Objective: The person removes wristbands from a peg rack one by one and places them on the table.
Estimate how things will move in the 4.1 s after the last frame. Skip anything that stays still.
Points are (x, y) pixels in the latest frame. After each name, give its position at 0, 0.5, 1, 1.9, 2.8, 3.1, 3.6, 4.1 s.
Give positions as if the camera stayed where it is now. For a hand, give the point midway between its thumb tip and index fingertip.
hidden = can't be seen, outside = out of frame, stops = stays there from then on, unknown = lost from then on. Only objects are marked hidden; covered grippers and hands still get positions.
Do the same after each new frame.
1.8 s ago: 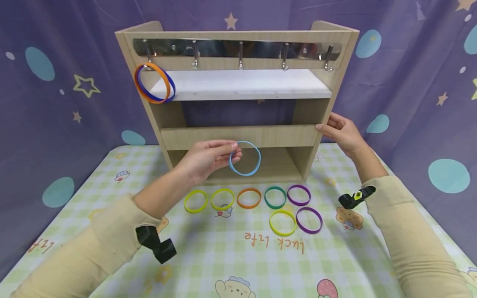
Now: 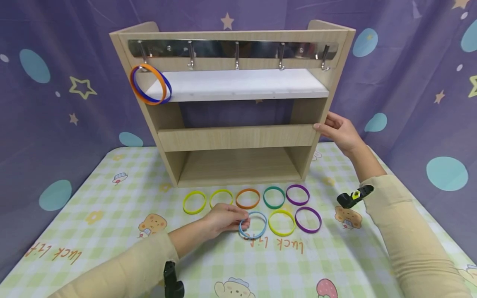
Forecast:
left hand: (244, 217) (243, 213) (227, 192) (155, 110) (141, 101) (140, 99) (132, 91) (132, 91)

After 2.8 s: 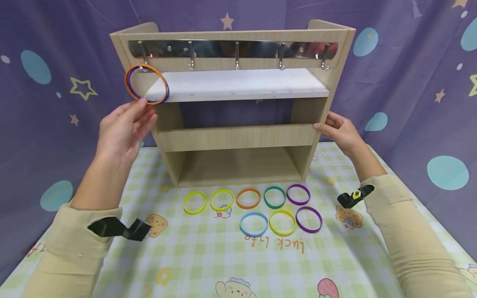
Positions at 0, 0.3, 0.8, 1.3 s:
left hand: (141, 101) (141, 100) (133, 91) (132, 92)

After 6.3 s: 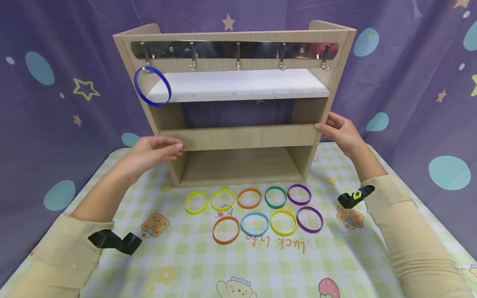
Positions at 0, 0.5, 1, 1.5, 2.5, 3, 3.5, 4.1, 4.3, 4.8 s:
dark blue wristband: (153, 86) (153, 86) (153, 86) (152, 86) (156, 84) (159, 98) (158, 110) (161, 122) (167, 132) (178, 149)
left hand: (177, 146) (159, 121) (146, 105) (142, 99) (136, 89) (138, 101) (137, 112) (142, 124) (148, 133) (161, 149)

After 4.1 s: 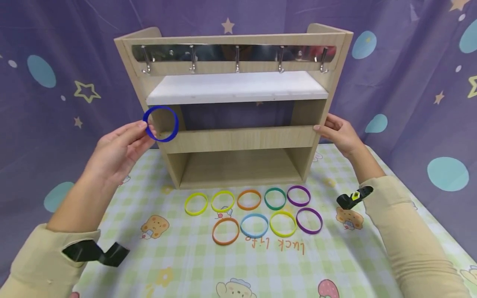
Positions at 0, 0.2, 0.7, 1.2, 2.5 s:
dark blue wristband: (161, 123) (167, 133) (178, 150) (187, 170) (198, 218)
left hand: (142, 126) (149, 134) (161, 151) (172, 168) (189, 210)

